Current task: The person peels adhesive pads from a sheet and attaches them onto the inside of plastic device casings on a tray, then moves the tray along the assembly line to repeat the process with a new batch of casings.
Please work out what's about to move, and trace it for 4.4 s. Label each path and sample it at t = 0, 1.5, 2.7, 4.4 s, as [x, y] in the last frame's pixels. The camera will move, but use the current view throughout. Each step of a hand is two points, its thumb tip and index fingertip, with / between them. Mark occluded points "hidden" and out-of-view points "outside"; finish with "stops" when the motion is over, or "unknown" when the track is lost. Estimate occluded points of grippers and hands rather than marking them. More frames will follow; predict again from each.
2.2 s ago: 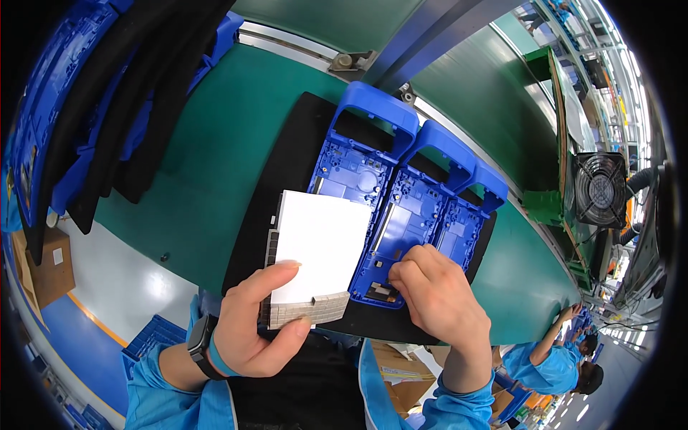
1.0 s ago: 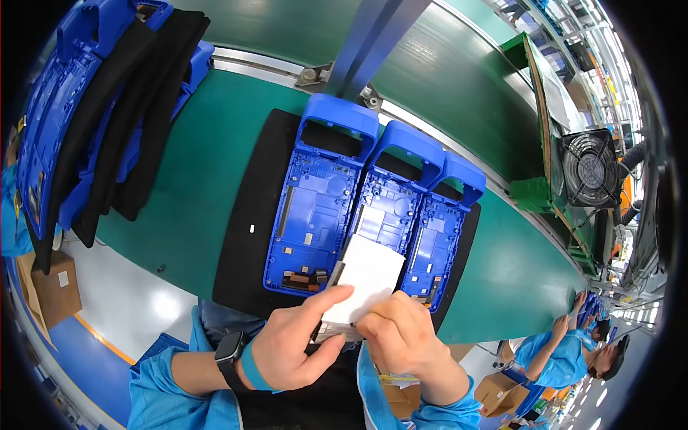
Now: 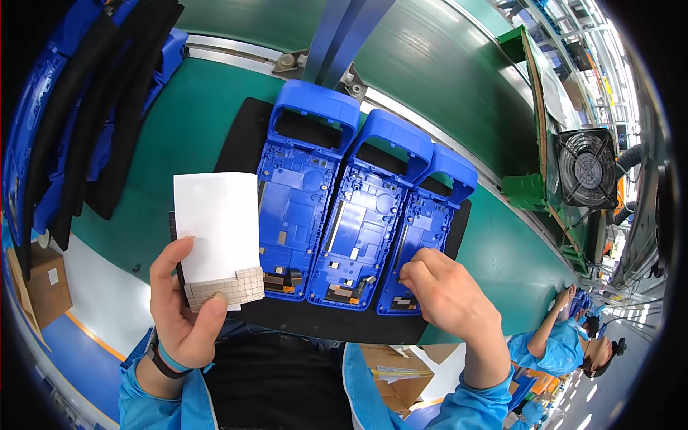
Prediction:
white sheet of adhesive pads: [218, 241] [193, 208] [450, 375] [21, 223]
black foam tray with three blue casings: [337, 220] [337, 220] [490, 276] hidden
left hand: [213, 304]/[185, 234] [190, 268]/[155, 199] [405, 401]/[435, 367] [33, 222]/[24, 215]
right hand: [410, 285]/[410, 276] [415, 295]/[416, 289] [434, 351]/[442, 345] [468, 275]/[472, 263]

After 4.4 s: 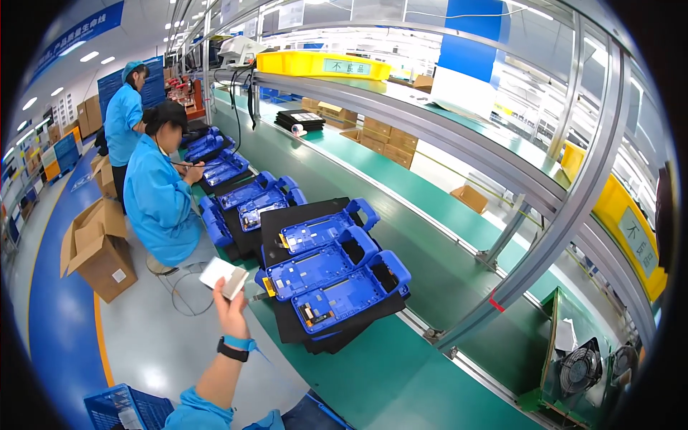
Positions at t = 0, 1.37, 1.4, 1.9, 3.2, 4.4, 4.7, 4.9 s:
white sheet of adhesive pads: [224, 278] [215, 316] [224, 315] [390, 343] [492, 336] [456, 418] stops
black foam tray with three blue casings: [326, 269] [378, 372] [388, 380] [436, 413] [465, 420] [453, 418] stops
stacked black foam trays with blue casings: [328, 335] [351, 394] [356, 402] [394, 429] outside hidden hidden hidden
left hand: [241, 295]/[227, 277] [227, 345]/[211, 319] [234, 346]/[219, 319] [364, 383]/[377, 342] [460, 385]/[488, 342] outside outside outside
right hand: outside [416, 416]/[413, 408] [421, 419]/[418, 412] outside outside outside outside outside

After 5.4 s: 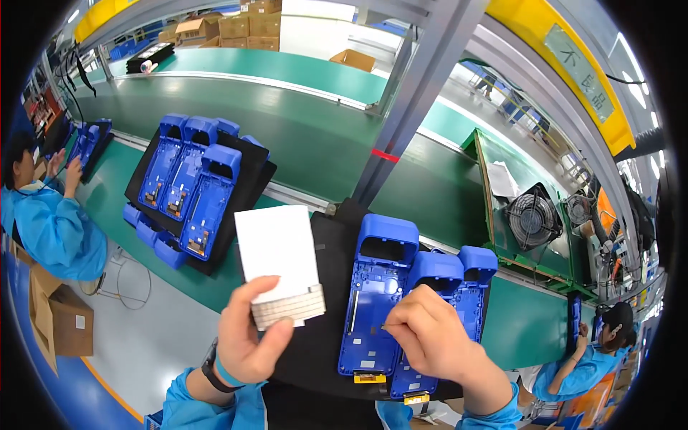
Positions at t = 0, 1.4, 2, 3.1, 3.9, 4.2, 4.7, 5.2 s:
white sheet of adhesive pads: [279, 264] [293, 289] [306, 301] [331, 324] [329, 314] [287, 303] stops
left hand: [289, 329]/[280, 283] [290, 350]/[286, 304] [301, 365]/[301, 320] [324, 385]/[329, 341] [317, 374]/[317, 332] [287, 365]/[279, 324] stops
right hand: [388, 330]/[391, 326] [373, 349]/[373, 341] [386, 360]/[386, 353] [390, 357]/[390, 346] [416, 363]/[416, 364] [427, 359]/[430, 353] [415, 373]/[416, 365] [416, 373]/[416, 366]

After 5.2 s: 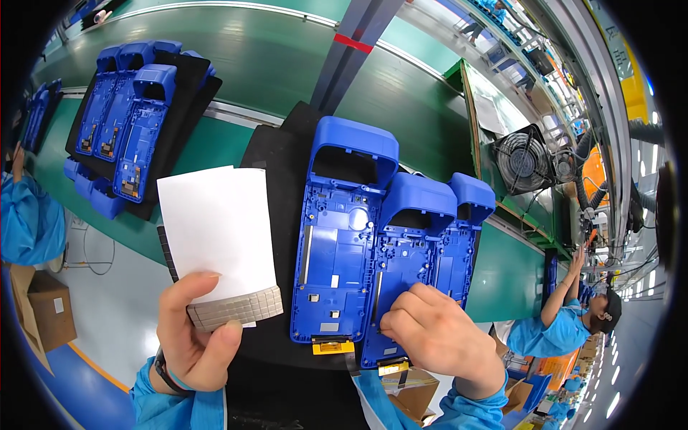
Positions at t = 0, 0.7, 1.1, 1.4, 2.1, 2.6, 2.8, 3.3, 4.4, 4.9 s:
white sheet of adhesive pads: [220, 245] [220, 245] [220, 242] [222, 247] [372, 305] [379, 306] [380, 302] [256, 265] [230, 255] [230, 255]
left hand: [229, 332]/[206, 277] [231, 334]/[207, 276] [229, 333]/[202, 272] [230, 340]/[202, 280] [339, 375]/[354, 342] [343, 380]/[352, 353] [344, 382]/[348, 350] [265, 353]/[240, 307] [240, 337]/[211, 292] [241, 338]/[210, 290]
right hand: [392, 335]/[393, 327] [399, 339]/[402, 330] [403, 345]/[405, 334] [400, 346]/[403, 334] [392, 355]/[400, 348] [383, 351]/[392, 343] [384, 354]/[395, 346] [442, 312]/[446, 311] stops

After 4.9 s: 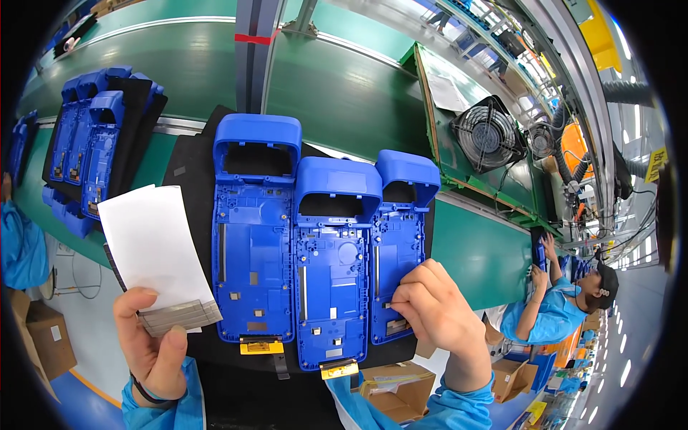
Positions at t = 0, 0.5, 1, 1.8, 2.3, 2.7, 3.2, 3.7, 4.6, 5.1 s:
white sheet of adhesive pads: [159, 258] [158, 256] [159, 258] [123, 253] [454, 369] [440, 339] [446, 349] [379, 349] [296, 266] [285, 241]
black foam tray with three blue casings: [304, 253] [304, 253] [304, 253] [310, 252] [442, 287] [432, 288] [443, 290] [490, 276] [538, 210] [538, 210]
left hand: [174, 336]/[146, 291] [171, 334]/[143, 288] [172, 335]/[144, 290] [125, 335]/[107, 274] [409, 412]/[431, 393] [421, 365]/[430, 351] [426, 369]/[439, 356] [341, 404]/[356, 376] [272, 328]/[280, 302] [268, 310]/[271, 258]
right hand: [397, 307]/[401, 300] [406, 314]/[410, 307] [405, 313]/[408, 307] [439, 296]/[428, 287] [496, 298]/[493, 293] [481, 286]/[480, 283] [412, 341]/[408, 338] [487, 317]/[482, 319] [306, 313]/[307, 305] [333, 297]/[330, 300]

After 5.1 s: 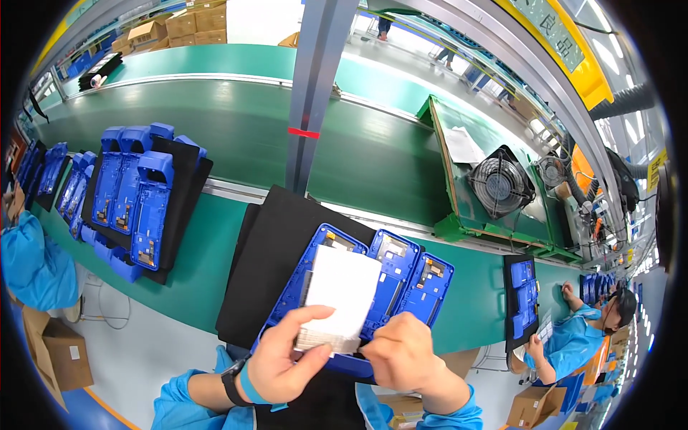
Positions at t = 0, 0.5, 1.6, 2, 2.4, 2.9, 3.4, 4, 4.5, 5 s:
white sheet of adhesive pads: [338, 299] [285, 286] [280, 291] [279, 293] [277, 293] [278, 292] [321, 305] [352, 298] [333, 286] [292, 282]
left hand: [324, 352]/[327, 312] [276, 339]/[271, 302] [275, 345]/[265, 311] [275, 343]/[265, 312] [272, 342]/[262, 312] [273, 343]/[261, 309] [304, 354]/[307, 328] [336, 352]/[347, 319] [325, 344]/[322, 299] [293, 343]/[281, 298]
right hand: [374, 340]/[374, 341] [439, 297]/[441, 296] [433, 283]/[436, 278] [435, 283]/[438, 280] [439, 295]/[443, 293] [438, 295]/[441, 291] [403, 326]/[408, 319] [350, 341]/[354, 332] [365, 332]/[366, 329] [404, 262]/[405, 260]

